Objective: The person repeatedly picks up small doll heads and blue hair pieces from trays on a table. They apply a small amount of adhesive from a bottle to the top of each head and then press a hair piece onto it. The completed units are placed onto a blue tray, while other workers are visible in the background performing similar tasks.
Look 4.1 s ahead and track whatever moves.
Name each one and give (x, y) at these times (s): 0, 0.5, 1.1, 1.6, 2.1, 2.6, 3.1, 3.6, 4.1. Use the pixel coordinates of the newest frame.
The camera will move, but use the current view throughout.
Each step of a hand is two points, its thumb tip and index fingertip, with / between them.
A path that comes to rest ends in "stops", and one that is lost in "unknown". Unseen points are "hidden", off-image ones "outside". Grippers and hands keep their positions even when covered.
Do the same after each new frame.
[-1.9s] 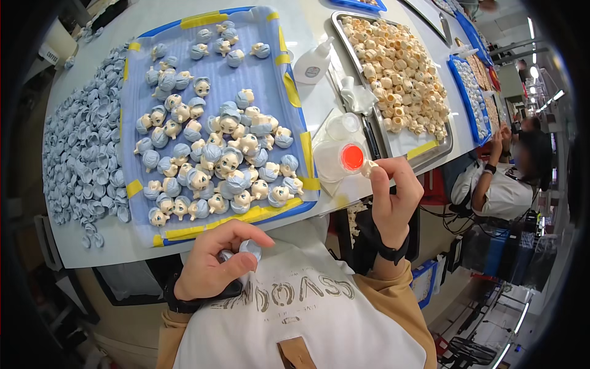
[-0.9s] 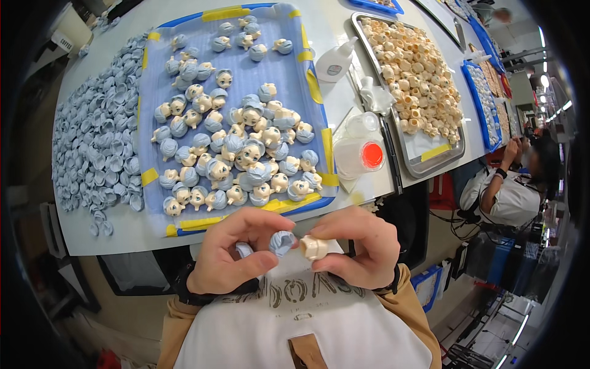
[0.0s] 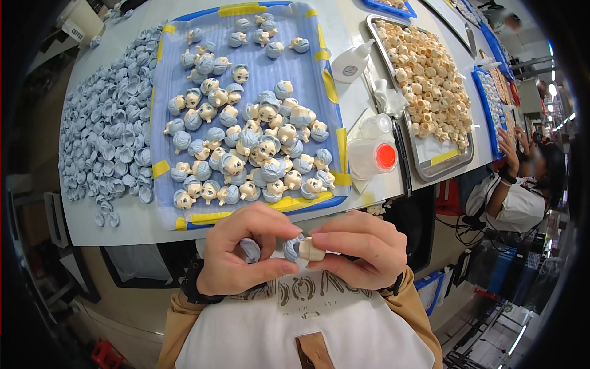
cream doll head: (311, 249) (305, 253) (295, 240) (308, 250) (248, 213) hidden hidden hidden hidden
light blue hair piece: (293, 248) (289, 248) (282, 238) (313, 260) (261, 212) hidden hidden hidden hidden
light blue hair piece: (250, 249) (245, 261) (240, 246) (251, 248) (219, 231) (216, 221) (272, 234) (290, 243) hidden
cream doll head: hidden hidden hidden hidden hidden hidden (459, 159) (312, 237) (312, 242)
left hand: (295, 270)/(293, 232) (285, 256)/(286, 248) (287, 256)/(270, 208) (281, 254)/(290, 202) (264, 231)/(257, 200) (222, 224)/(242, 189) (272, 248)/(287, 220) (291, 254)/(310, 236) (288, 244)/(305, 229)
right hand: (311, 261)/(317, 235) (302, 270)/(315, 236) (288, 272)/(299, 221) (288, 258)/(300, 236) (303, 267)/(314, 217) (436, 153)/(448, 130) (456, 162)/(465, 158) (310, 244)/(311, 220) (316, 253)/(324, 246)

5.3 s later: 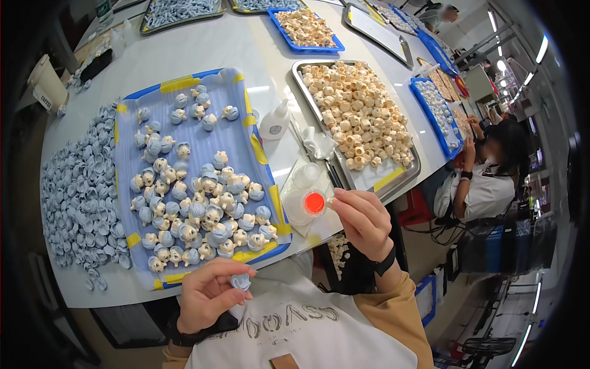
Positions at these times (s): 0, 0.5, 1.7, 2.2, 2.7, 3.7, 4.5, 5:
light blue hair piece: (241, 281) (241, 280) (245, 288) (242, 286) (262, 281) (268, 287) (267, 284) (281, 313)
cream doll head: (332, 202) (331, 203) (336, 206) (346, 212) (304, 275) (279, 288) (270, 273) (280, 300)
left hand: (241, 293)/(245, 267) (242, 291)/(246, 266) (244, 297)/(246, 267) (241, 299)/(243, 274) (259, 299)/(258, 265) (254, 286)/(254, 278) (240, 280)/(246, 242) (274, 333)/(254, 290)
right hand: (343, 209)/(336, 200) (335, 208)/(337, 196) (342, 199)/(338, 209) (355, 196)/(342, 224) (305, 253)/(302, 276) (281, 306)/(278, 281) (254, 295)/(255, 268) (274, 328)/(250, 293)

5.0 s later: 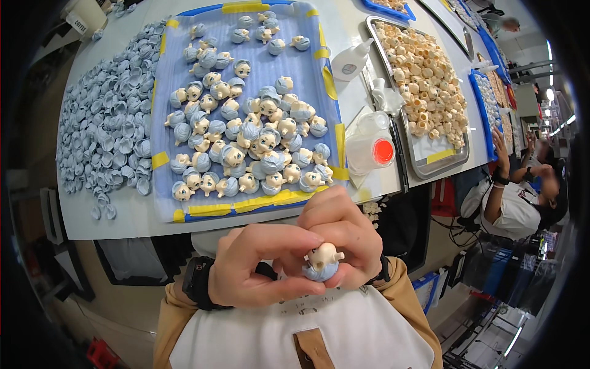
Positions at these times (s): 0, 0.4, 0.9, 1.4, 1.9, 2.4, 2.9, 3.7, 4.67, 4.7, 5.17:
light blue hair piece: (321, 270) (314, 255) (240, 125) (301, 73) stops
cream doll head: (324, 255) (316, 241) (245, 121) (307, 75) stops
left hand: (315, 294)/(308, 236) (314, 276)/(314, 228) (242, 145)/(239, 118) (104, 215)/(64, 204) (123, 197)/(81, 176) (46, 143)/(54, 132) (72, 144)/(74, 135) (70, 97)/(71, 91) (67, 100)/(70, 101) (67, 100)/(70, 101) (45, 86)/(50, 79)
right hand: (319, 288)/(301, 240) (317, 271)/(297, 234) (294, 278)/(281, 226) (320, 261)/(310, 240) (311, 255)/(305, 235) (320, 247)/(310, 234) (299, 250)/(290, 234) (289, 258)/(274, 239) (323, 258)/(314, 243) (325, 259)/(315, 243) (458, 148)/(464, 144)

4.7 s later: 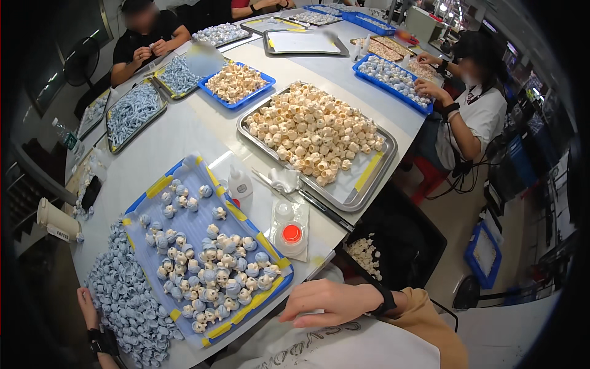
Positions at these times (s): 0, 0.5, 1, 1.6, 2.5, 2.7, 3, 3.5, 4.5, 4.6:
bunch of light blue hair pieces: hidden (77, 301) (90, 303) (190, 335) (221, 334) (234, 333) (233, 328) (189, 326) (184, 319) (184, 320)
cream doll head: hidden hidden (386, 136) (251, 368) (247, 331) (252, 318) (244, 314) (306, 282) (313, 223) (313, 223)
left hand: (85, 290)/(87, 291) (63, 284)/(64, 278) (79, 289)/(82, 289) (170, 311)/(179, 313) (206, 309)/(227, 297) (219, 311)/(248, 302) (215, 307)/(241, 300) (171, 308)/(183, 292) stops
right hand: (297, 324)/(287, 317) (381, 144)/(384, 135) (383, 139)/(385, 134) outside/(247, 367) (251, 331)/(230, 320) (253, 325)/(233, 311) (251, 320)/(229, 307) (312, 284)/(297, 275) (324, 227)/(311, 223) (324, 226)/(310, 224)

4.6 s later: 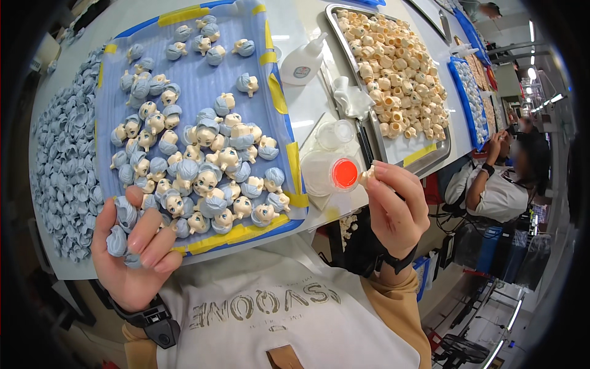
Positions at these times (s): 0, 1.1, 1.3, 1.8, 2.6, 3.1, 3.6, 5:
bunch of light blue hair pieces: (124, 232) (126, 231) (126, 232) (127, 232) (129, 233) (133, 236) (200, 279) (123, 237)
cream doll head: (367, 177) (365, 180) (365, 182) (366, 179) (366, 183) (368, 183) (279, 281) (238, 188)
left hand: (108, 199)/(132, 183) (109, 200)/(134, 177) (109, 200)/(134, 177) (113, 199)/(138, 179) (116, 200)/(139, 185) (119, 204)/(143, 184) (194, 262)/(226, 242) (100, 200)/(126, 185)
right hand: (370, 187)/(371, 178) (368, 184)/(372, 174) (363, 188)/(371, 172) (360, 188)/(374, 168) (371, 174)/(370, 184) (382, 168)/(364, 188) (277, 297)/(278, 263) (340, 218)/(343, 194)

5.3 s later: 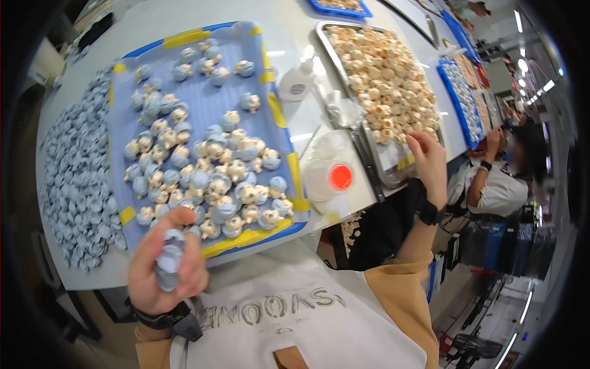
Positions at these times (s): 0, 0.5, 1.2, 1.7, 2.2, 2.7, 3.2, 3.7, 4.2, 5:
bunch of light blue hair pieces: (170, 259) (200, 260) (207, 259) (206, 258) (209, 255) (208, 255) (209, 255) (209, 255) (209, 256) (211, 262)
cream doll head: hidden (402, 147) (374, 185) (361, 179) (361, 183) (361, 181) (361, 181) (362, 185) (364, 184) (373, 188)
left hand: (151, 223)/(186, 213) (190, 231)/(228, 222) (197, 258)/(221, 233) (195, 258)/(218, 234) (202, 257)/(221, 233) stops
right hand: (411, 139)/(412, 136) (405, 151)/(409, 141) (372, 196)/(381, 180) (368, 188)/(363, 182) (369, 192)/(364, 191) (369, 189)/(363, 189) (372, 187)/(366, 180) (360, 191)/(367, 175) (360, 192)/(370, 172) (384, 184)/(371, 193)

